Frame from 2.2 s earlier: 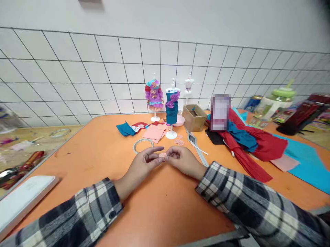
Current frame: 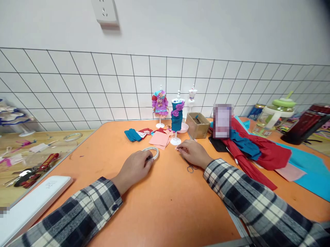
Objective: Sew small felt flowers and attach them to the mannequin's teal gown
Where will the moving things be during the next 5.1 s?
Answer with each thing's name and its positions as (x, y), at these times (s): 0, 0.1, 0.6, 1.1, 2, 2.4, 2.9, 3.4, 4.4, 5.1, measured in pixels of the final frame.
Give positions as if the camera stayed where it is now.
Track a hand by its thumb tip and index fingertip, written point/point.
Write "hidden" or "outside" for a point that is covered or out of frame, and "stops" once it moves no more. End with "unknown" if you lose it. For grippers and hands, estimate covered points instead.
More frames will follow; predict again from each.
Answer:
white tape ring: (151, 153) (153, 149) (148, 145) (145, 147) stops
pink felt squares: (159, 139) (159, 139) (154, 161) (157, 162) (153, 146) stops
long pink felt strip: hidden hidden hidden hidden (166, 132) (159, 157) (164, 160) (156, 160) (164, 163) (164, 168)
left hand: (152, 160)/(151, 161) (151, 154)/(151, 155) (149, 153)/(149, 153) (148, 153)/(148, 153) (145, 152)/(148, 152) (145, 151)/(147, 144) (160, 161)/(162, 157) (152, 156)/(154, 159) (159, 166)/(163, 166) (168, 173)/(164, 161)
right hand: (180, 150)/(178, 149) (175, 152)/(171, 148) (162, 166)/(162, 162) (164, 168)/(161, 166) (167, 140)/(167, 135) (165, 160)/(160, 158) (168, 171)/(167, 152) (174, 155)/(172, 159) (176, 154)/(171, 146) (169, 164)/(164, 161)

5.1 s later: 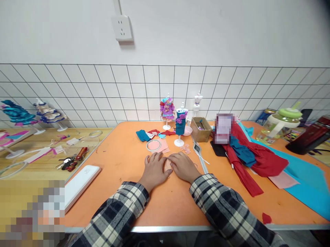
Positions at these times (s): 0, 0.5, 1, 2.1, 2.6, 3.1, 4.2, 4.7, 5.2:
long pink felt strip: (168, 165) (170, 164) (170, 171) (169, 177) (169, 177) (173, 176) (167, 166) stops
left hand: (171, 170)/(168, 159) (169, 166)/(173, 164) (167, 164)/(173, 161) (166, 160)/(168, 159) (167, 162)/(171, 159) (165, 159)/(169, 156) (165, 158)/(167, 159) stops
right hand: (172, 163)/(168, 160) (177, 159)/(173, 151) (174, 163)/(171, 161) (172, 171)/(168, 169) (174, 169)/(170, 167) (175, 169)/(175, 168) (171, 168)/(169, 168) (179, 160)/(176, 159) (207, 159)/(206, 159)

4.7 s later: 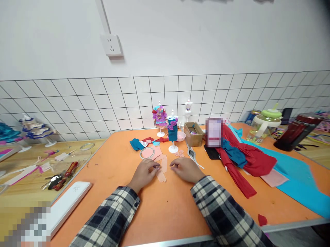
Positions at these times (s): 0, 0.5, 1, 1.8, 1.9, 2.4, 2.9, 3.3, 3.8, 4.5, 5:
small white tape piece: hidden hidden (187, 158) (168, 168) (168, 168) (166, 168) (170, 168) hidden hidden hidden (162, 166)
left hand: (159, 167)/(160, 167) (159, 168)/(160, 169) (162, 167)/(166, 162) (165, 169)/(169, 169) (165, 170)/(170, 169) (165, 168)/(168, 170) (171, 175)/(170, 158) (173, 179)/(171, 158) (170, 175)/(166, 156) (168, 175)/(169, 159) (160, 164)/(165, 169)
right hand: (173, 167)/(171, 167) (202, 164)/(202, 164) (187, 158)/(185, 160) (172, 168)/(169, 165) (172, 168)/(170, 167) (170, 171)/(166, 170) (174, 160)/(185, 147) (172, 161)/(180, 147) (187, 155)/(192, 142) (195, 158)/(201, 142) (171, 170)/(162, 165)

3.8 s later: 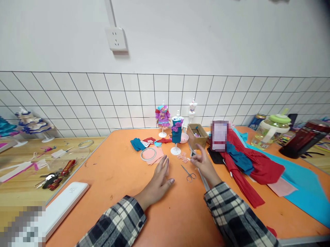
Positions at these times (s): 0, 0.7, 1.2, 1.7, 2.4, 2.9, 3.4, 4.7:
left hand: (173, 179)/(169, 159) (171, 179)/(172, 162) (163, 167)/(168, 173) (165, 170)/(168, 173) (163, 168)/(166, 172) (160, 167)/(161, 171) (165, 170)/(167, 174) (165, 172)/(168, 174)
right hand: (191, 159)/(197, 145) (198, 162)/(205, 146) (175, 174)/(166, 169) (175, 175)/(165, 169) (171, 173)/(164, 167) (167, 178)/(162, 165) (173, 173)/(167, 169) (173, 175)/(165, 171)

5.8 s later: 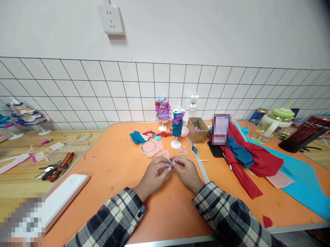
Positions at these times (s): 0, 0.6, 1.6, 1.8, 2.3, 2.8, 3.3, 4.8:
small white tape piece: (171, 165) (170, 166) (171, 164) (170, 164) (169, 159) (165, 158) (165, 161) (165, 162)
left hand: (171, 168)/(174, 170) (167, 169)/(170, 171) (170, 166)/(168, 170) (170, 167)/(170, 171) (169, 158)/(168, 156) (167, 159)/(165, 166) (166, 159)/(165, 168) (165, 158)/(165, 170)
right hand: (173, 163)/(170, 166) (170, 165)/(168, 167) (171, 162)/(170, 164) (172, 162)/(171, 163) (171, 156)/(169, 155) (174, 154)/(172, 154) (167, 159)/(164, 161) (165, 163)/(164, 163)

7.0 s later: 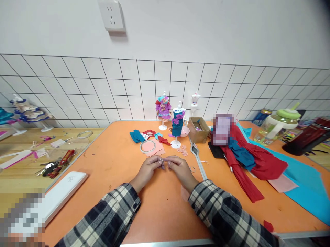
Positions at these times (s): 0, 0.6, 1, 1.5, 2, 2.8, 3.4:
small white tape piece: (161, 161) (165, 163) (166, 163) (165, 164) (164, 165) (168, 164) (168, 164)
left hand: (163, 162)/(163, 166) (167, 164)/(166, 170) (167, 162)/(168, 164) (166, 161)/(166, 167) (161, 156)/(163, 156) (169, 165)/(169, 167) (167, 165)/(169, 169)

